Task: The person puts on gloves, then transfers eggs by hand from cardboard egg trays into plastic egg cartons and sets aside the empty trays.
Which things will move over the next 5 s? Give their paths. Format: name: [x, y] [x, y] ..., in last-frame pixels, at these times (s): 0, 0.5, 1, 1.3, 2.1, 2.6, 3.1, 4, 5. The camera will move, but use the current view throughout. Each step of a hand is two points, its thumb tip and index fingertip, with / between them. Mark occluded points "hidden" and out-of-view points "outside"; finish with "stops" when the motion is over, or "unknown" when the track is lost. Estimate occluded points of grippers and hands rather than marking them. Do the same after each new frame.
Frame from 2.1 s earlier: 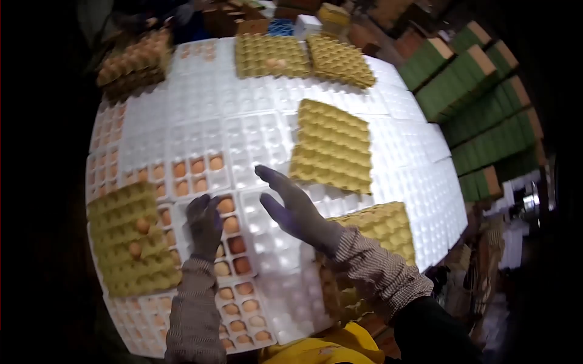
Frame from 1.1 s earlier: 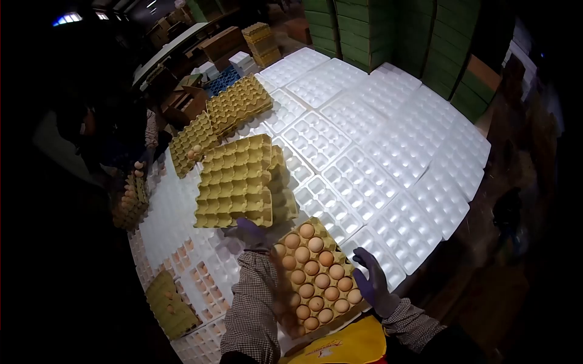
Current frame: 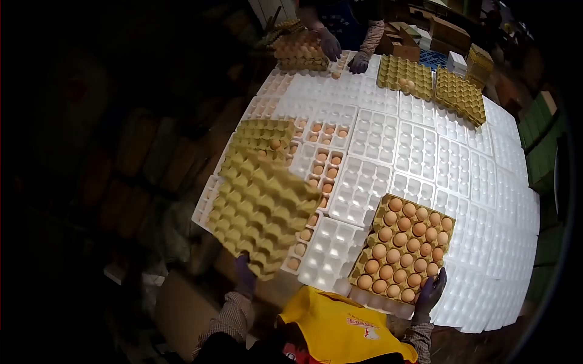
empty yellow cardboard egg tray: [261, 214] [239, 232] hidden hidden hidden hidden hidden hidden hidden
empty yellow cardboard egg tray: [260, 211] [238, 228] [236, 219] stops
yellow cardboard egg tray: [404, 250] [404, 251] [406, 249] [406, 249] [406, 249] [406, 249] [406, 249] [406, 249] [424, 258]
handful of brown eggs: hidden hidden [365, 281] [368, 282] [371, 237] [332, 223] hidden hidden hidden
handful of brown eggs: hidden hidden hidden hidden [397, 272] [401, 250] [322, 156] hidden hidden
left hand: [244, 255]/[248, 245] [226, 260]/[228, 254] [346, 279]/[352, 268] [363, 291]/[373, 276] [378, 251]/[383, 238] [336, 227]/[333, 220] [303, 168]/[302, 154] [309, 169]/[309, 164] [418, 232]/[417, 234]
right hand: [432, 278]/[442, 269] [434, 276]/[440, 267] [373, 295]/[377, 285] [377, 294]/[381, 285] [386, 277]/[394, 272] [393, 260]/[395, 250] [316, 164]/[327, 153] [323, 118]/[322, 113] [469, 257]/[457, 261]

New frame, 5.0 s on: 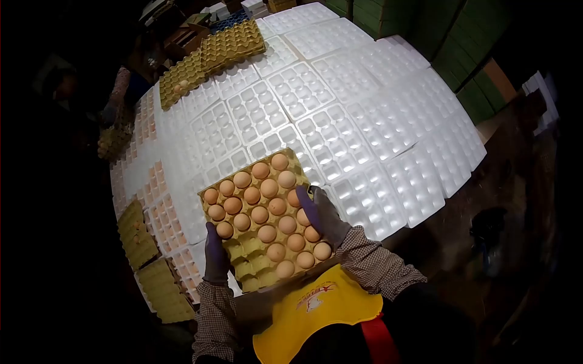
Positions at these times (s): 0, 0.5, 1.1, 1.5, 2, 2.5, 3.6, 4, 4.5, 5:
yellow cardboard egg tray: [266, 221] [304, 192] stops
handful of brown eggs: hidden [328, 233] [306, 232] [291, 231] [286, 203] [196, 252] hidden hidden hidden hidden
handful of brown eggs: hidden hidden hidden hidden [325, 181] [231, 247] hidden hidden hidden hidden
left hand: [209, 224]/[226, 217] [310, 223]/[296, 212] [335, 243]/[326, 228] [281, 225]/[287, 217] [303, 205]/[296, 192] [204, 250]/[201, 252] [271, 211]/[265, 197] [267, 192]/[257, 179] [256, 176]/[245, 167] [221, 278]/[204, 269]
right hand: [299, 190]/[307, 194] [346, 216]/[344, 194] [345, 230]/[338, 226] [330, 217]/[328, 206] [324, 199]/[325, 191] [229, 256]/[233, 239] [303, 197]/[295, 189] [284, 199]/[281, 191] [267, 179]/[271, 171] [231, 270]/[227, 263]

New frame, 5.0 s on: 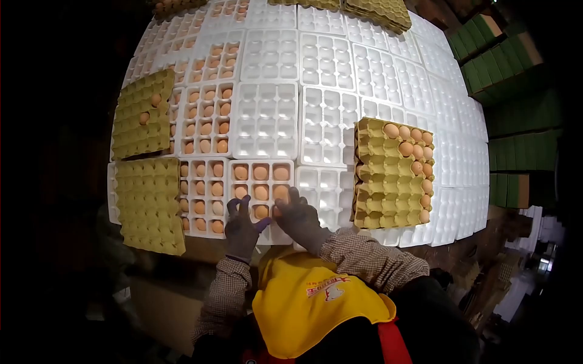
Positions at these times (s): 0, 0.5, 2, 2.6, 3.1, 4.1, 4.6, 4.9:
handful of brown eggs: hidden hidden [417, 135] [262, 134] hidden hidden hidden hidden
handful of brown eggs: hidden hidden [436, 147] [301, 137] [284, 125] hidden hidden hidden
left hand: [263, 220]/[245, 200] [231, 222]/[227, 213] [417, 133]/[412, 124] [266, 148]/[263, 130] [273, 106]/[272, 99] [444, 155]/[446, 152] [417, 190]/[416, 184] [411, 185]/[410, 180]
right hand: [279, 213]/[277, 203] [254, 243]/[242, 232] [439, 155]/[438, 144] [302, 146]/[299, 127] [290, 97]/[290, 71] [455, 216]/[452, 212] [416, 205]/[423, 198] [415, 204]/[423, 201]

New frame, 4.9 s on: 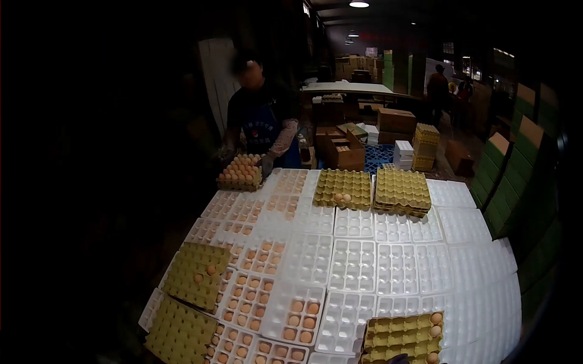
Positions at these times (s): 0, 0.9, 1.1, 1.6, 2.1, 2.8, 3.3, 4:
yellow cardboard egg tray: [403, 342] [403, 342] [403, 342] [403, 342] [403, 342] [403, 342] [337, 349] [184, 341]
yellow cardboard egg tray: hidden hidden hidden hidden hidden hidden [415, 363] [395, 354]
handful of brown eggs: hidden [443, 321] [419, 318] [346, 300] [252, 307] hidden hidden hidden
handful of brown eggs: hidden [431, 354] [439, 355] [415, 328] [296, 289] hidden hidden hidden
left hand: [408, 363]/[410, 358] [442, 336]/[441, 325] [445, 317]/[444, 312] [353, 302]/[345, 297] [259, 297]/[259, 292] [311, 347]/[308, 336] outside/[278, 358] [211, 362]/[192, 340]
right hand: outside [427, 358]/[435, 355] [436, 358]/[444, 352] [417, 326]/[414, 324] [291, 295]/[293, 285] [432, 339]/[437, 334] outside outside/[387, 362]

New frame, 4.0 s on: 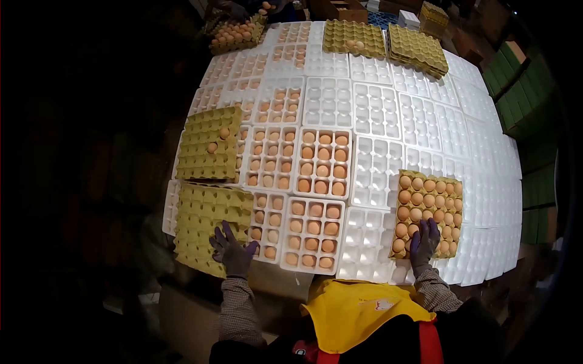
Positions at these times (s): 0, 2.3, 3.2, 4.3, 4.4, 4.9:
yellow cardboard egg tray: [213, 227] [244, 210] stops
handful of brown eggs: hidden [383, 235] [364, 188] hidden hidden hidden
handful of brown eggs: hidden hidden [423, 206] [344, 114] hidden hidden
left hand: [247, 243]/[222, 222] [391, 233]/[388, 219] [372, 193]/[362, 186] [339, 103]/[339, 97] [354, 112]/[353, 106] [402, 171]/[400, 170]
right hand: [418, 233]/[424, 221] [422, 253]/[421, 243] [417, 221]/[422, 210] [383, 106]/[382, 99] [435, 137]/[429, 136] [453, 179]/[448, 177]

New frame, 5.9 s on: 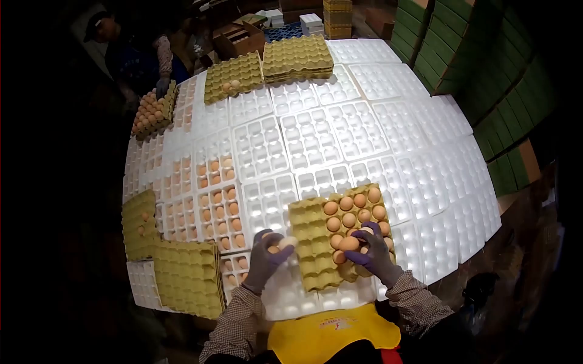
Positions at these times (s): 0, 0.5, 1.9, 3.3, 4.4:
handful of brown eggs: [279, 244] [245, 166] hidden hidden hidden
handful of brown eggs: [352, 242] [256, 152] hidden hidden hidden
left hand: [291, 249]/[280, 238] [247, 175]/[245, 152] [336, 276]/[332, 261] stops
right hand: [346, 255]/[354, 237] [259, 152]/[252, 145] [368, 273]/[368, 263] [369, 272]/[368, 269] [365, 269]/[363, 265]

